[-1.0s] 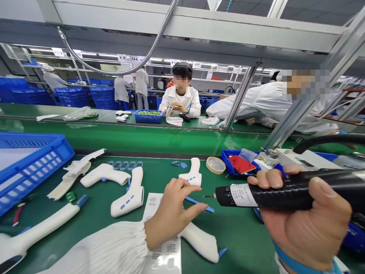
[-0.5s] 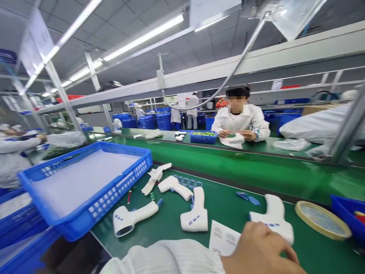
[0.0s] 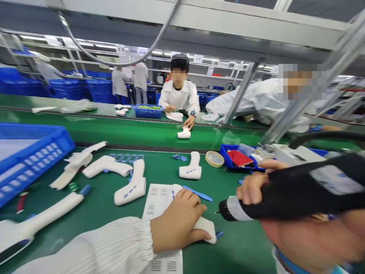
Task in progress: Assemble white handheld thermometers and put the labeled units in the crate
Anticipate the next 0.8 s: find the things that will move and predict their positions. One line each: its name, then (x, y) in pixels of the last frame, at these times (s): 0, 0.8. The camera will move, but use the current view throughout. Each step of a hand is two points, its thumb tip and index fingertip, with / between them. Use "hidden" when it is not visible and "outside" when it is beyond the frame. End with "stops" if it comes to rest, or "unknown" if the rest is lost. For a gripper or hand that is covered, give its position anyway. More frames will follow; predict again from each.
black electric screwdriver: (297, 194) (253, 182)
white handheld thermometer: (197, 225) (194, 216)
left hand: (214, 240)/(208, 211) (213, 245)/(207, 221)
right hand: outside/(268, 170) (284, 187)/(235, 178)

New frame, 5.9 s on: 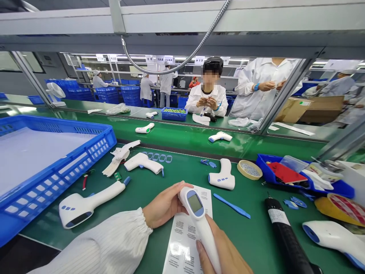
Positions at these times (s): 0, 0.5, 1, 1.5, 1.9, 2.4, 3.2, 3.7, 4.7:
white handheld thermometer: (198, 217) (185, 221) (183, 208) (186, 208) (188, 203) (187, 202) (186, 201) (186, 201) hidden
blue plastic pry tool: (232, 205) (232, 205) (232, 205) (232, 204) (245, 235) (229, 231) (220, 225) (219, 224) (247, 206)
left hand: (185, 181)/(195, 189) (177, 180)/(184, 185) (206, 258)/(216, 218) (205, 240)/(216, 228) (206, 231)/(216, 215) (208, 230)/(216, 215) (211, 229)/(212, 218) (212, 229)/(212, 216) unknown

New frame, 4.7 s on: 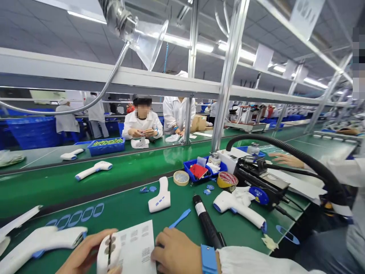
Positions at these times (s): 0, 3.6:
right hand: (157, 268)/(156, 256) (125, 238)/(116, 229)

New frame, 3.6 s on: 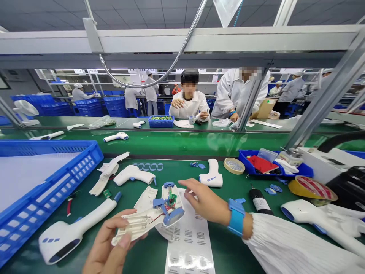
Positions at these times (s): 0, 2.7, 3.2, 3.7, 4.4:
black tweezers: hidden hidden (256, 218) (264, 202) (245, 228)
right hand: (187, 194)/(178, 184) (254, 162)/(254, 159) (273, 238)/(259, 228) (279, 226)/(271, 218) (251, 228)/(254, 238)

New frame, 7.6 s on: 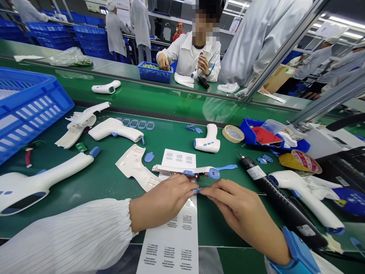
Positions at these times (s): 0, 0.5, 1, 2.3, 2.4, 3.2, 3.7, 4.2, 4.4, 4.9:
black tweezers: (220, 193) hidden hidden hidden hidden (243, 190) (256, 199) stops
left hand: (193, 193)/(202, 190) (195, 191)/(202, 189) (193, 193)/(202, 188) (199, 192)/(201, 201) (199, 192)/(200, 201) (200, 192)/(203, 194) (201, 185)/(206, 177) (202, 188)/(209, 180) (202, 188)/(208, 180) (202, 192)/(209, 185)
right hand: (216, 194)/(201, 192) (213, 192)/(201, 193) (215, 192)/(201, 193) (212, 191)/(200, 194) (212, 191)/(200, 194) (243, 194)/(233, 181) (209, 186)/(206, 172) (210, 187)/(210, 174) (208, 186)/(210, 174) (210, 189)/(211, 180)

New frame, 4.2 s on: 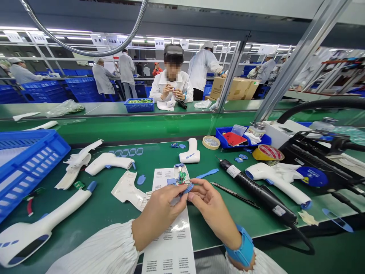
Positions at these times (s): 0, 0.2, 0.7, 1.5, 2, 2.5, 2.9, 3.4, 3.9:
white handheld thermometer: (176, 182) (175, 182) (176, 184) (178, 184) (171, 182) (170, 181) (164, 184) stops
left hand: (185, 194)/(190, 187) (185, 195)/(189, 187) (185, 198)/(190, 191) (184, 193)/(189, 183) (176, 177)/(178, 172) (178, 182)/(181, 176) outside/(193, 237) (176, 262)/(188, 251) (176, 271)/(193, 256)
right hand: (189, 192)/(190, 182) (189, 192)/(190, 182) (191, 194)/(192, 186) (194, 193)/(193, 189) (200, 205)/(196, 196) (199, 235)/(190, 207) (205, 238)/(199, 219) (202, 235)/(197, 223) (206, 221)/(202, 224)

